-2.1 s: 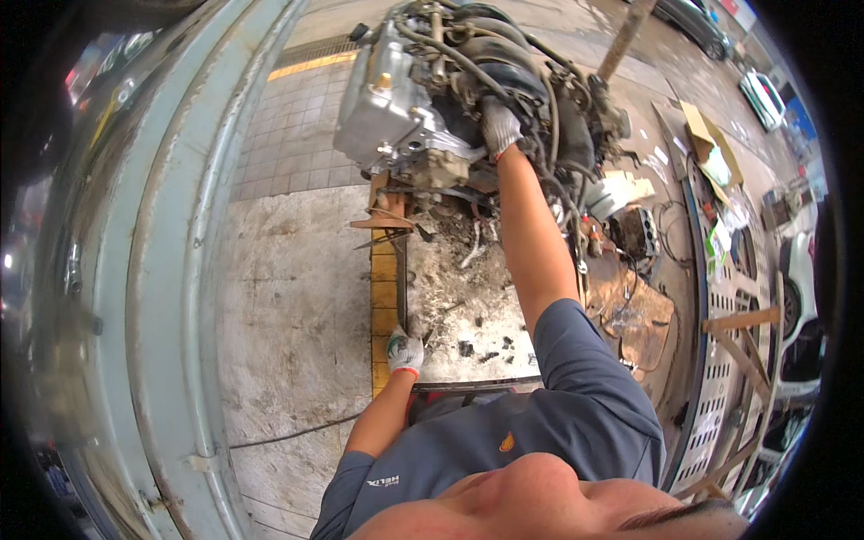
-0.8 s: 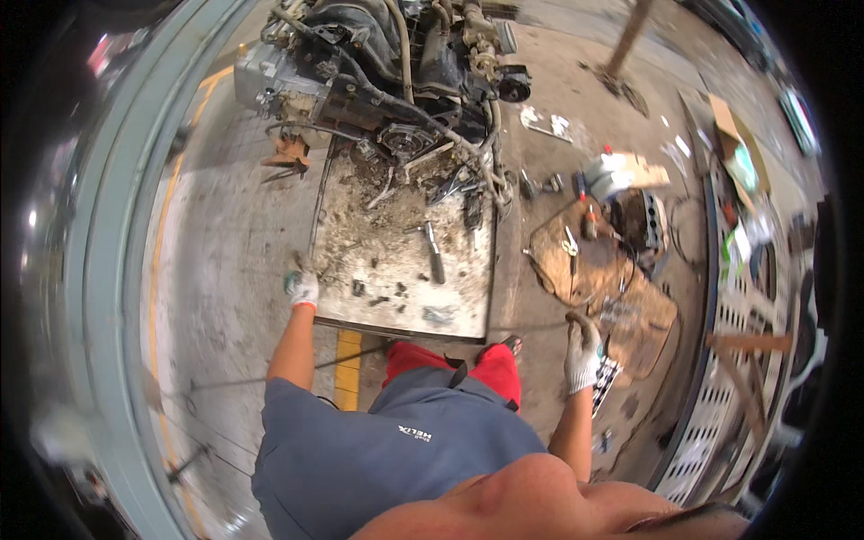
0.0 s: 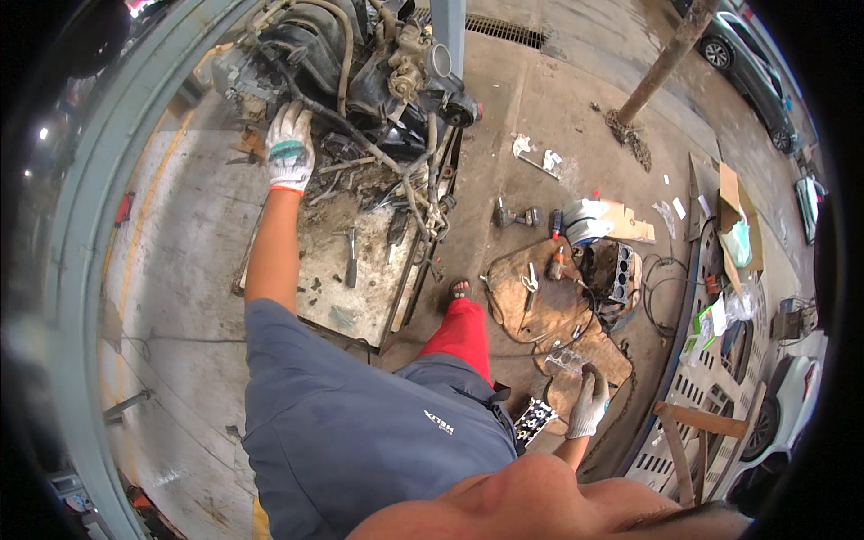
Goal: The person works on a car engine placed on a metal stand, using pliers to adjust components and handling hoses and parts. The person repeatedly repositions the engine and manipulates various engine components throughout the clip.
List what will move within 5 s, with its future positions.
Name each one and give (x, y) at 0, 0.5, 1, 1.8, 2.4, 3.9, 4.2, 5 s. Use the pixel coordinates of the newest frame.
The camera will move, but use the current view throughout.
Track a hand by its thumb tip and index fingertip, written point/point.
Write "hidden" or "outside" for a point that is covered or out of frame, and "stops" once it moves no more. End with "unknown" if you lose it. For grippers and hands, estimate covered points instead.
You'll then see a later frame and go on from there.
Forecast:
left hand: (305, 125)/(307, 109) (311, 116)/(304, 95) (312, 116)/(310, 114) (312, 108)/(300, 106) (297, 132)/(284, 115) (375, 299)/(349, 312) (383, 289)/(347, 309) (416, 298)/(392, 271)
right hand: (591, 375)/(587, 367) (525, 188)/(520, 177) (458, 82)/(450, 83) (449, 105)/(446, 100) (596, 297)/(600, 302) (583, 378)/(576, 383) (551, 436)/(545, 441) (551, 436)/(547, 437)

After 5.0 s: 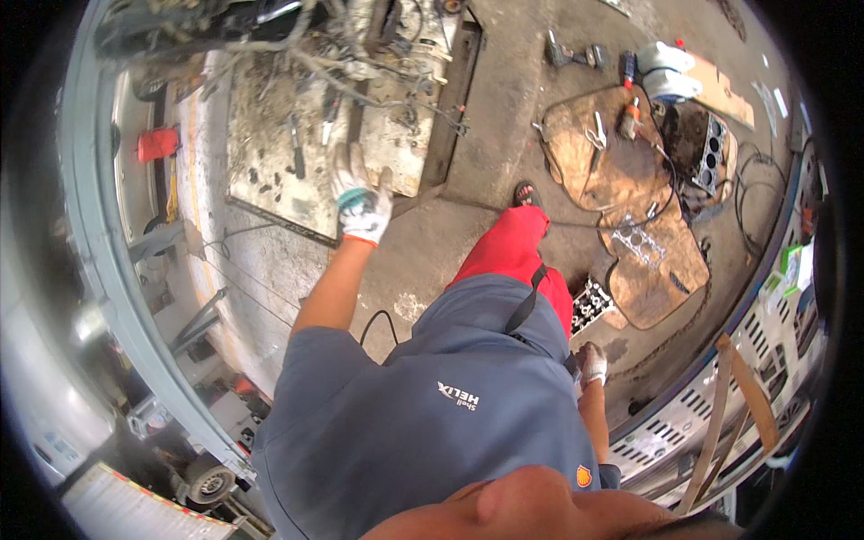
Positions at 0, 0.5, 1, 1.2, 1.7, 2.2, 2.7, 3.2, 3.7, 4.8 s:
small silver bolt: hidden hidden hidden hidden hidden hidden hidden hidden (307, 207) (357, 264)
left hand: (387, 170)/(350, 144) (382, 197)/(364, 170) (427, 266)/(420, 250) (409, 263)/(408, 250) (327, 259)/(326, 249) (313, 204)/(314, 186) (316, 196)/(321, 186) (321, 201)/(324, 188) (302, 212)/(308, 202) (342, 258)/(337, 246)
right hand: (587, 343)/(584, 342) (573, 355)/(569, 352) (495, 406)/(496, 408) (536, 366)/(536, 364) (520, 334)/(520, 327) (494, 358)/(493, 357) (493, 331)/(495, 327) (486, 345)/(485, 343) (478, 353)/(480, 350) (375, 273)/(382, 241)

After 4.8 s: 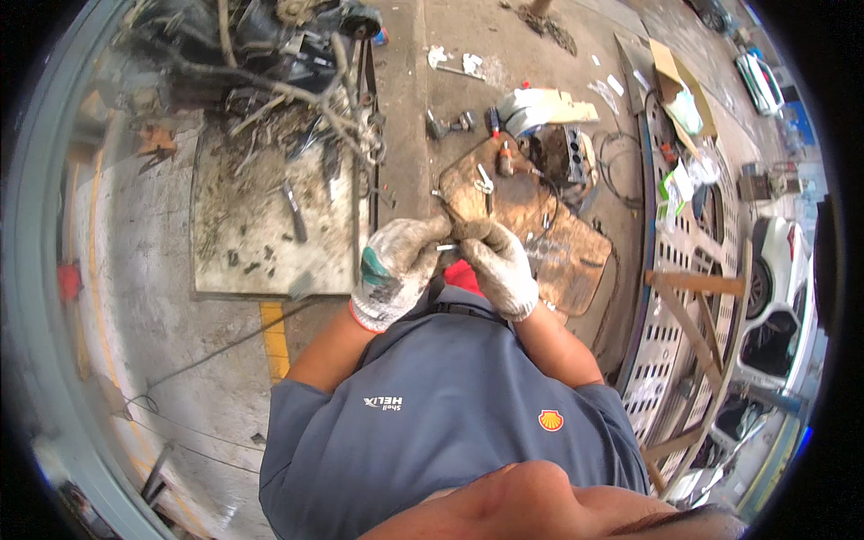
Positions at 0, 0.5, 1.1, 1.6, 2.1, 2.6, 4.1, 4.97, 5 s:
small silver bolt: (447, 247) (539, 148) (482, 19) outside hidden hidden hidden hidden hidden
left hand: (431, 249)/(441, 226) (532, 158)/(527, 150) (473, 33)/(470, 31) outside outside outside outside outside outside
right hand: (467, 245)/(453, 231) (544, 152)/(535, 144) (478, 25)/(474, 19) outside outside outside outside outside outside

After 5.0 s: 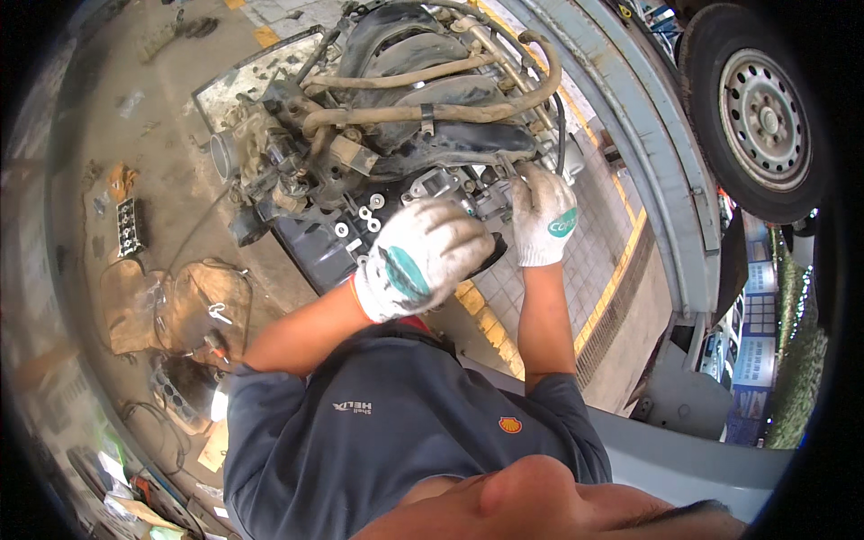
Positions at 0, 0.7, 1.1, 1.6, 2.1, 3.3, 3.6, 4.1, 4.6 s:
left hand: (464, 261)/(490, 238) (502, 215)/(503, 178) (485, 169)/(451, 158) (480, 163)/(446, 155) (479, 158)/(452, 151) (460, 158)/(438, 151) (476, 157)/(452, 152) (496, 160)/(478, 151) (495, 153)/(464, 151)
right hand: (513, 179)/(520, 168) (560, 159)/(567, 140) (552, 156)/(548, 138) (551, 158)/(546, 138) (551, 161)/(546, 143) (607, 115)/(595, 91) (644, 64)/(655, 58) (644, 77)/(652, 63) (642, 71)/(648, 59)

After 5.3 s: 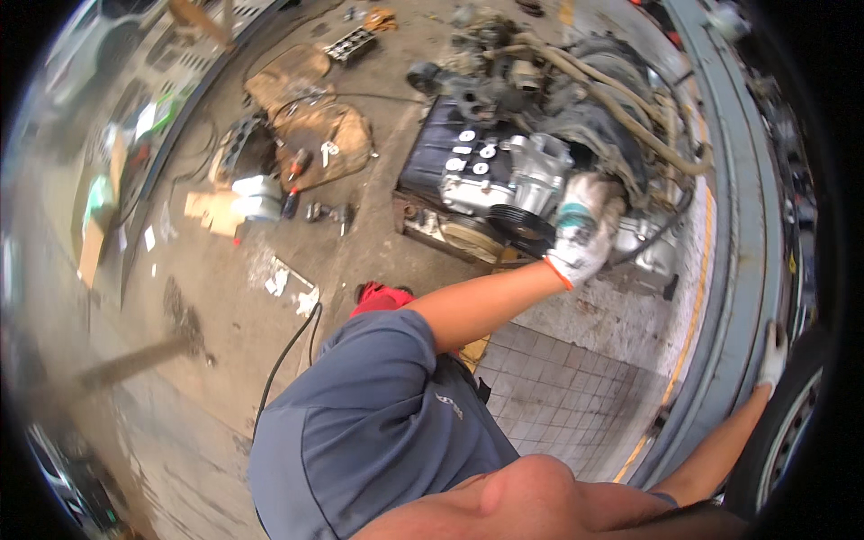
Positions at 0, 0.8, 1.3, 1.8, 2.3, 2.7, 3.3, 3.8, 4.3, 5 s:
left hand: (619, 201)/(612, 193) (625, 207)/(607, 180) (616, 202)/(596, 174) (605, 191)/(590, 169) (602, 189)/(589, 170) (601, 188)/(591, 175) (617, 203)/(615, 192) (623, 208)/(619, 197) (622, 209)/(620, 197) (615, 199)/(609, 190)

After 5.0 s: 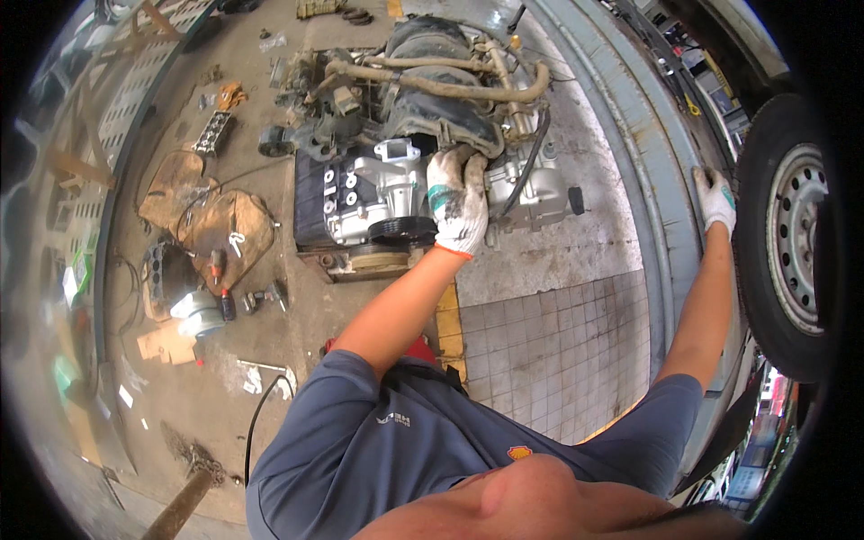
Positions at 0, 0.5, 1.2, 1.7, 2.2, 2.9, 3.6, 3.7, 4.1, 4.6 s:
left hand: (477, 161)/(470, 155) (472, 163)/(469, 158) (478, 167)/(476, 160) (475, 164)/(473, 160) (478, 165)/(475, 163) (478, 165)/(475, 158) (477, 157)/(462, 156) (472, 156)/(461, 157) (473, 162)/(470, 160) (501, 214)/(500, 196)

